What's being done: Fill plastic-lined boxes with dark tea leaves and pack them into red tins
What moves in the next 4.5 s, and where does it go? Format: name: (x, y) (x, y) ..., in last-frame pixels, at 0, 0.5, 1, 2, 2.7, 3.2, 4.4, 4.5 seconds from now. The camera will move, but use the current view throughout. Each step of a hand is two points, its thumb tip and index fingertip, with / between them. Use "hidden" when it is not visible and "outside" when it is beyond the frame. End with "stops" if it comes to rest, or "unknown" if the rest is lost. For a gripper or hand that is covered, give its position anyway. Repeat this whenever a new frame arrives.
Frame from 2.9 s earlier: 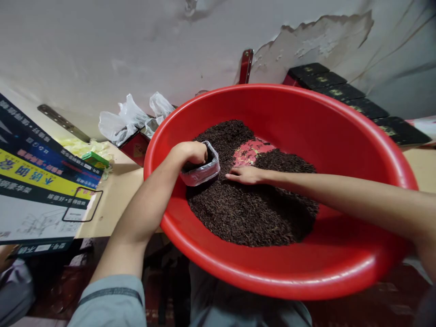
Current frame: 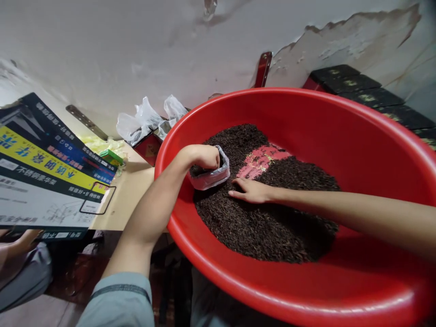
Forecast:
left hand: (209, 168)/(215, 172) (210, 167)/(218, 170) (205, 147)/(211, 150) (207, 171)/(210, 174) (208, 157)/(210, 160) (202, 139)/(203, 143) (197, 139)/(199, 141) (207, 151)/(211, 152)
right hand: (227, 193)/(231, 184) (230, 191)/(236, 190) (213, 151)/(224, 153) (256, 177)/(256, 175) (225, 196)/(240, 201) (226, 192)/(244, 197) (211, 154)/(213, 155) (234, 156)/(237, 155)

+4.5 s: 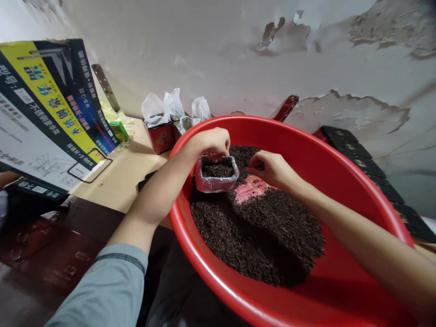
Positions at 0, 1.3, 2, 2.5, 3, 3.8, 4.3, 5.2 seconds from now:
left hand: (224, 157)/(226, 159) (226, 151)/(233, 157) (213, 137)/(220, 138) (212, 135)/(220, 136) (211, 138)/(219, 137) (213, 172)/(215, 169) (220, 161)/(216, 162) (205, 151)/(206, 155)
right hand: (244, 170)/(247, 170) (221, 203)/(232, 217) (220, 193)/(240, 206) (221, 129)/(212, 151) (218, 149)/(228, 159) (225, 207)/(230, 208) (225, 204)/(231, 215) (219, 142)/(221, 158)

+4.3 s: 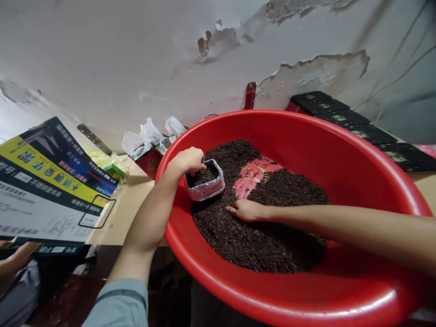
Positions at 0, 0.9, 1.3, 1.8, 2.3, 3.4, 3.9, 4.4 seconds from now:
left hand: (203, 169)/(200, 171) (187, 165)/(189, 168) (210, 173)/(214, 170) (212, 175)/(214, 174) (206, 156)/(206, 159) (189, 147)/(190, 150) (200, 175)/(202, 173) (195, 173)/(196, 176)
right hand: (225, 207)/(237, 215) (189, 155)/(202, 167) (251, 180)/(253, 175) (262, 174)/(266, 169) (244, 186)/(252, 184) (186, 176)/(190, 171) (244, 175)/(247, 173) (232, 198)/(239, 198)

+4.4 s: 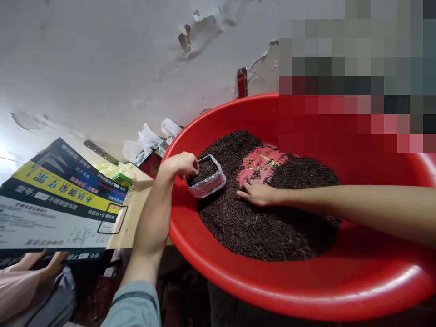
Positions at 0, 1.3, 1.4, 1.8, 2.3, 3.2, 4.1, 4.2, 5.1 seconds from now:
left hand: (194, 172)/(196, 174) (179, 144)/(183, 147) (186, 148)/(189, 152) (201, 170)/(204, 166) (215, 165)/(215, 165) (194, 167)/(194, 169) (208, 180)/(206, 164) (217, 190)/(212, 164) (209, 194)/(208, 166)
right hand: (236, 191)/(244, 190) (185, 166)/(195, 165) (196, 155)/(207, 158) (252, 177)/(258, 176) (246, 192)/(250, 188) (242, 201)/(248, 203) (182, 139)/(190, 149) (183, 137)/(191, 147) (181, 142)/(189, 152)

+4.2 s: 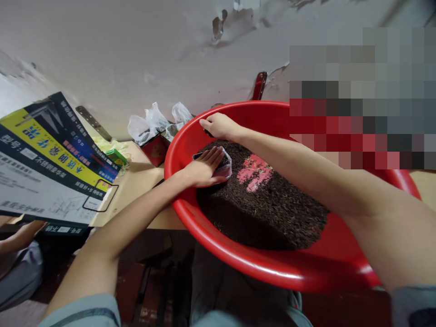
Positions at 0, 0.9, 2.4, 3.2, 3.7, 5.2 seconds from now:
handful of dark tea leaves: (208, 133) (206, 138) (195, 132) (195, 135) (194, 134) (219, 131)
left hand: (223, 179)/(221, 154) (215, 182)/(217, 156) (200, 186)/(204, 164) (197, 174)/(189, 153) (196, 175)/(194, 156) (225, 177)/(222, 154)
right hand: (200, 121)/(206, 132) (197, 125)/(205, 136) (189, 118)/(193, 132) (194, 106)/(194, 128) (191, 110)/(195, 130) (217, 100)/(220, 125)

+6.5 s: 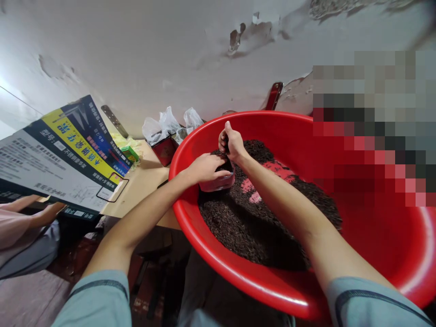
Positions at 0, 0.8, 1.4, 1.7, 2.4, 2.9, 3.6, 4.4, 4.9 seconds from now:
clear plastic liner bag: (219, 180) (219, 180) (219, 180) (219, 180) (219, 180) (218, 176) (214, 160) stops
handful of dark tea leaves: (225, 144) (200, 162) hidden hidden hidden hidden hidden hidden hidden
left hand: (228, 172)/(226, 166) (195, 182)/(200, 179) (211, 190)/(210, 165) (217, 190)/(214, 158) (211, 185)/(204, 156) (202, 155)/(208, 173) (199, 165)/(199, 160) (176, 143)/(176, 132) (213, 165)/(213, 159)
right hand: (227, 115)/(225, 137) (201, 131)/(200, 153) (220, 156)/(214, 152) (231, 163)/(215, 148) (220, 187)/(211, 179) (231, 165)/(229, 168) (229, 153)/(230, 147) (254, 135)/(254, 111) unknown

